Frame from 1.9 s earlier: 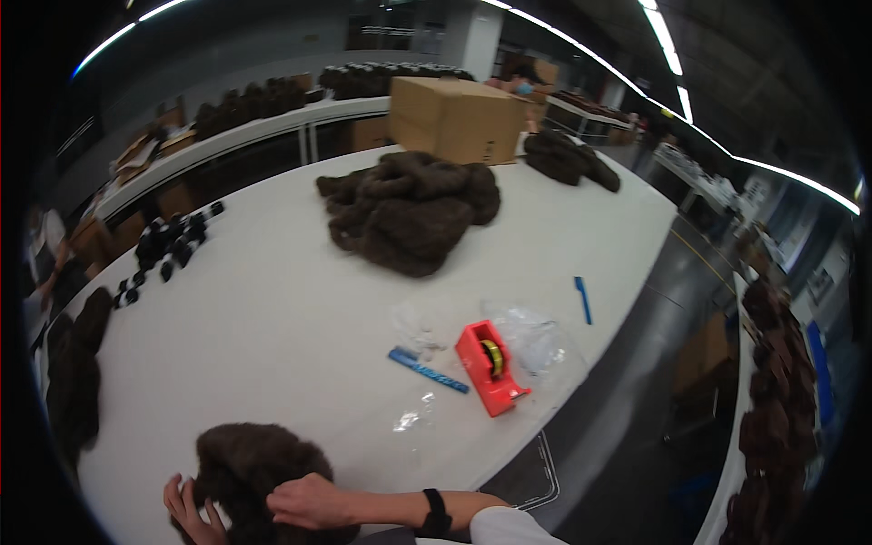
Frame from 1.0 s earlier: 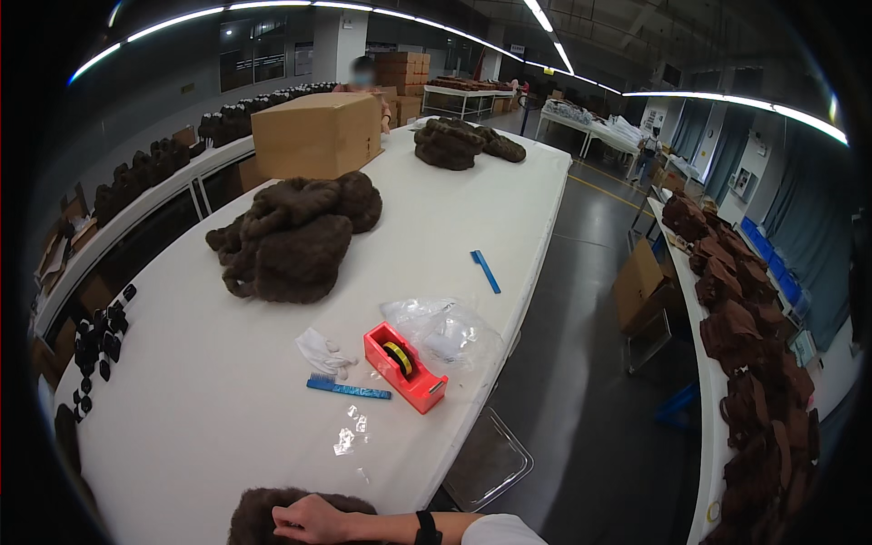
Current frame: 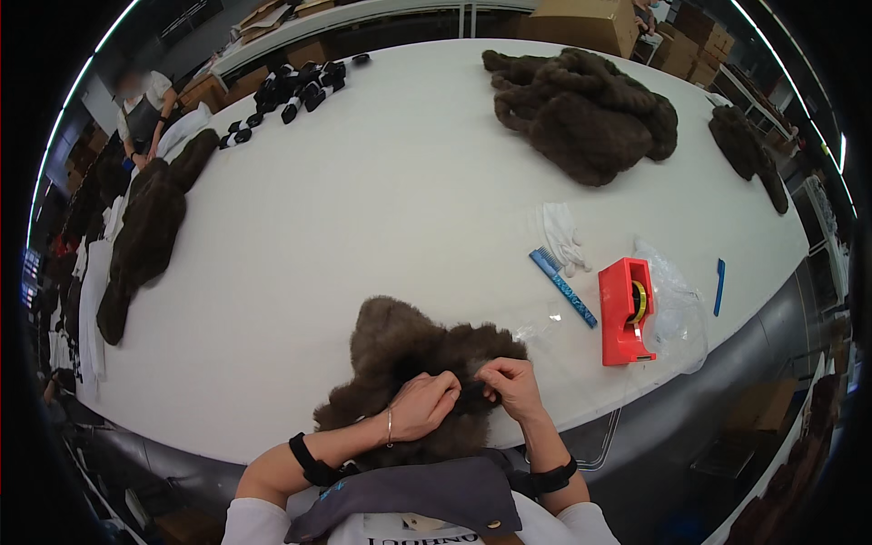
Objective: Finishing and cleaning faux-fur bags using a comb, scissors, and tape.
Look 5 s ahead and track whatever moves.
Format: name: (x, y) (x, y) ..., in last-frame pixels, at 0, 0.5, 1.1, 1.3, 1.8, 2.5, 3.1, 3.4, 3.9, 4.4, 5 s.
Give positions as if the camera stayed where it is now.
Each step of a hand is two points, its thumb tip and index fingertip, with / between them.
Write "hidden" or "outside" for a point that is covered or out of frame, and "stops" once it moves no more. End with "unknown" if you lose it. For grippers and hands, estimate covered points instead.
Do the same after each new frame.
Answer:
brown faux-fur bag: (406, 375) (400, 380) (403, 377) (403, 376) (399, 376) (395, 373) (400, 378) (403, 376) (403, 375) (400, 374) (425, 340)
piece of clear tape: hidden hidden hidden hidden hidden hidden (642, 362) (632, 376) (471, 382) (470, 384) hidden
right hand: (481, 372)/(478, 377) (487, 381)/(485, 387) (462, 399)/(468, 384) (472, 393)/(474, 387) (475, 388)/(470, 387) (635, 348)/(635, 343) (636, 368)/(639, 372) (625, 384)/(626, 386) (476, 384)/(482, 391) (473, 379)/(471, 375) (458, 382)/(455, 383)

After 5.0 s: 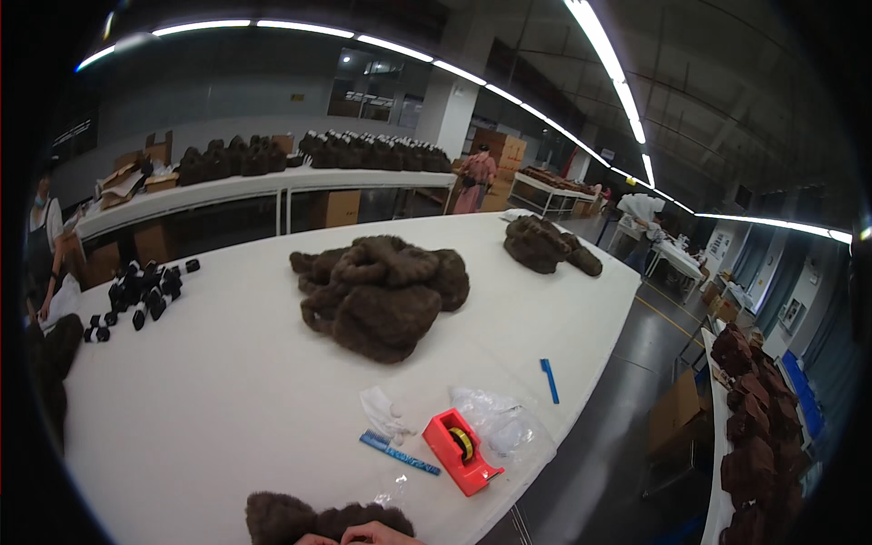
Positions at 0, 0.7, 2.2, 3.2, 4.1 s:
brown faux-fur bag: (302, 525) hidden outside outside hidden
left hand: outside (216, 487)/(209, 468) outside outside unknown
right hand: outside (327, 542)/(322, 537) outside outside outside

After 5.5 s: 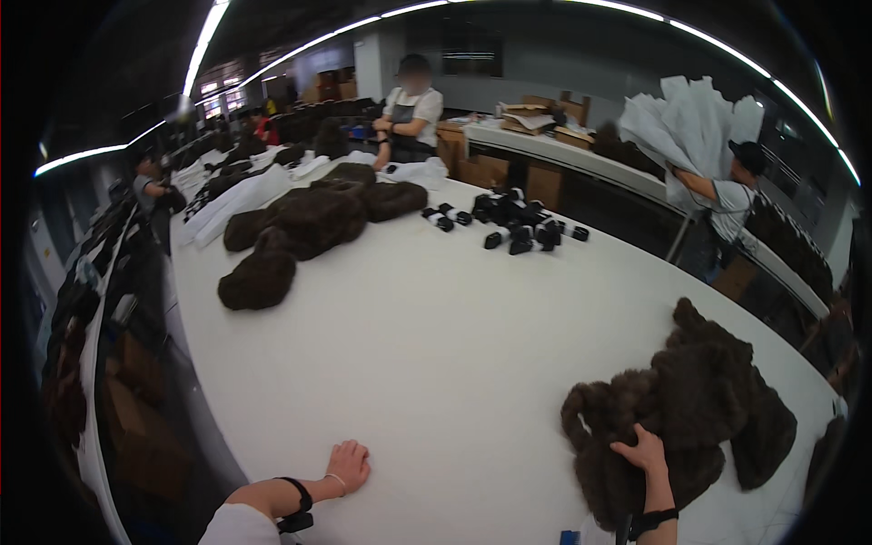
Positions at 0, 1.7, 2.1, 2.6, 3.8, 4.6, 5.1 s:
brown faux-fur bag: (640, 470) (375, 503) (377, 518) (368, 514) (366, 521) (387, 513) (379, 481)
brown faux-fur bag: (702, 386) (554, 475) stops
large blue comb: (568, 538) outside (411, 484) (394, 482) (380, 490) (382, 511) (422, 507)
left hand: (362, 464)/(362, 457) (325, 477)/(336, 474) (325, 513)/(338, 503) (318, 510)/(333, 495) (327, 513)/(350, 497) (337, 476)/(348, 475) (319, 460)/(330, 457)
right hand: (613, 447)/(634, 428) outside (413, 505)/(421, 511) (391, 508)/(398, 514) (352, 503)/(371, 499) (387, 535)/(397, 541) (419, 528)/(428, 534)

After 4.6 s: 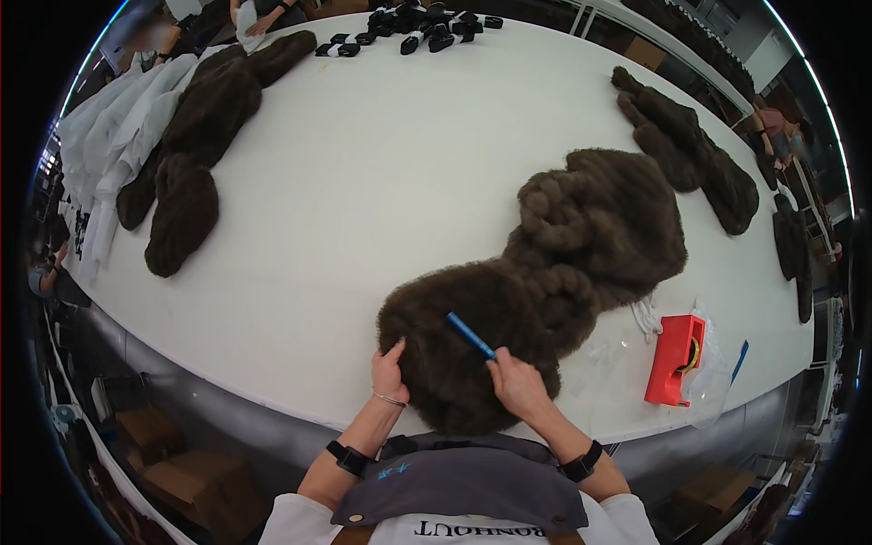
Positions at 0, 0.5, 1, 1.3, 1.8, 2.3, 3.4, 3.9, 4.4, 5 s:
brown faux-fur bag: (466, 346) (435, 319) (437, 314) (436, 315) (435, 311) (430, 287) (413, 344) (411, 341) (429, 338) (434, 336)
large blue comb: (476, 341) (503, 313) (507, 280) (493, 339) (530, 320) (487, 344) (438, 291) (463, 304) (435, 311) (397, 354)
left hand: (401, 340)/(407, 331) (371, 337)/(377, 327) (409, 370)/(413, 357) (402, 368)/(408, 353) (404, 369)/(407, 351) (441, 364)/(440, 345) (356, 375)/(366, 333) (350, 359)/(345, 342) (376, 366)/(378, 346) (375, 379)/(393, 352)
right hand: (491, 364)/(503, 364) (511, 338)/(521, 340) (515, 303)/(526, 305) (507, 363)/(518, 360) (535, 345)/(543, 345) (499, 371)/(507, 367) (457, 322)/(472, 319) (470, 330)/(465, 325) (453, 354)/(446, 333) (432, 376)/(434, 363)

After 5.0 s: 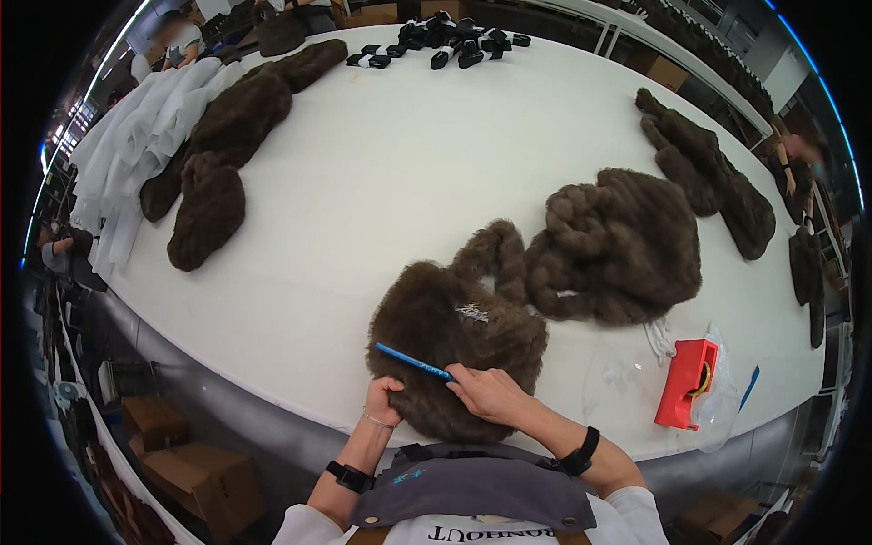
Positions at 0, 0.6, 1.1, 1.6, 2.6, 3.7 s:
brown faux-fur bag: (456, 349) (452, 344) (442, 336) (436, 330) (455, 313) (476, 323)
large blue comb: (420, 364) (492, 334) (521, 343) (526, 335) (498, 366) (504, 359)
left hand: (396, 387)/(415, 362) (387, 366)/(404, 343) (415, 390)/(427, 370) (407, 382)/(420, 361) (426, 373)/(419, 342) (472, 371)/(469, 353)
right hand: (452, 387)/(456, 375) (509, 362)/(517, 359) (526, 375)/(537, 373) (539, 360)/(548, 360) (512, 394)/(515, 388) (516, 391)/(521, 388)

